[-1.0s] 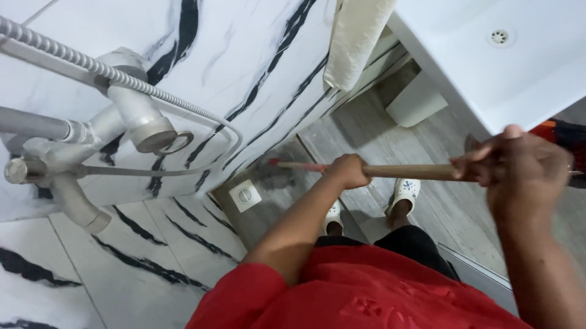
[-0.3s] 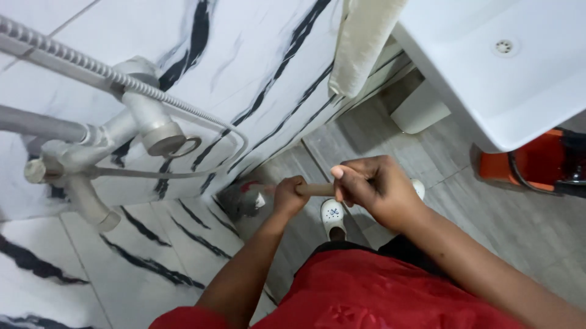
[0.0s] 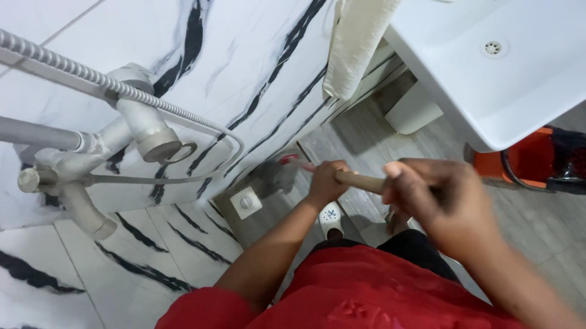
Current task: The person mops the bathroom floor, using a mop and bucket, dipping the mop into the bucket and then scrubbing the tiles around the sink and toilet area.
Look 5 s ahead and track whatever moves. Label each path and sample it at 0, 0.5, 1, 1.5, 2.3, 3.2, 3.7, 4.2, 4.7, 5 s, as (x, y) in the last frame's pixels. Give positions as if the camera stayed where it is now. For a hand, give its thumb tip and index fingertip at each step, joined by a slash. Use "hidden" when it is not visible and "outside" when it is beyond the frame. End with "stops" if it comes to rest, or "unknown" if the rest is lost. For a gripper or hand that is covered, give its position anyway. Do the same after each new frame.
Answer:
wooden-handled mop: (346, 177) (377, 178) (290, 202) (342, 196) (356, 192) (362, 205) (399, 196) (325, 189) (304, 200) (343, 183)
left hand: (355, 176)/(344, 179) (374, 187)/(371, 183) (295, 206)/(291, 199) (346, 201)/(339, 197) (355, 199)/(350, 193) (365, 207)/(359, 202) (396, 202)/(391, 197) (327, 194)/(324, 187) (309, 198)/(305, 196) (348, 187)/(343, 182)
right hand: (392, 169)/(389, 201) (522, 133)/(484, 164) (347, 170)/(333, 193) (419, 174)/(405, 202) (465, 152)/(448, 172) (455, 192)/(444, 216) (557, 178)/(519, 194) (402, 149)/(385, 170) (349, 171)/(341, 196) (406, 171)/(388, 194)

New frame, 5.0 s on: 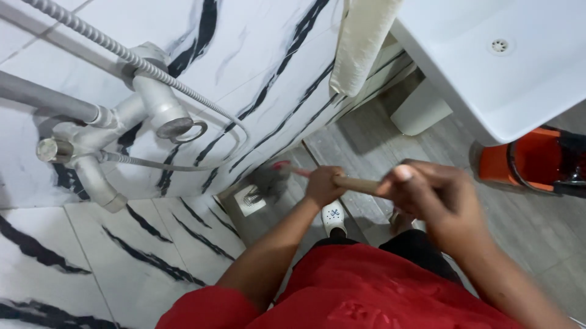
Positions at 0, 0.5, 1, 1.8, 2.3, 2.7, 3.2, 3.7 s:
wooden-handled mop: (341, 181) (378, 178) (301, 208) (390, 176) (311, 201) (303, 195) (369, 180) (348, 193)
left hand: (346, 185)/(341, 181) (378, 184)/(374, 179) (306, 209)/(300, 207) (389, 185)/(383, 182) (314, 207)/(310, 196) (314, 191)/(306, 194) (380, 179)/(368, 184) (346, 200)/(340, 192)
right hand: (403, 167)/(385, 190) (523, 130)/(488, 152) (361, 180)/(350, 201) (538, 151)/(498, 176) (381, 166)/(366, 188) (349, 177)/(340, 204) (455, 170)/(427, 189) (447, 153)/(421, 182)

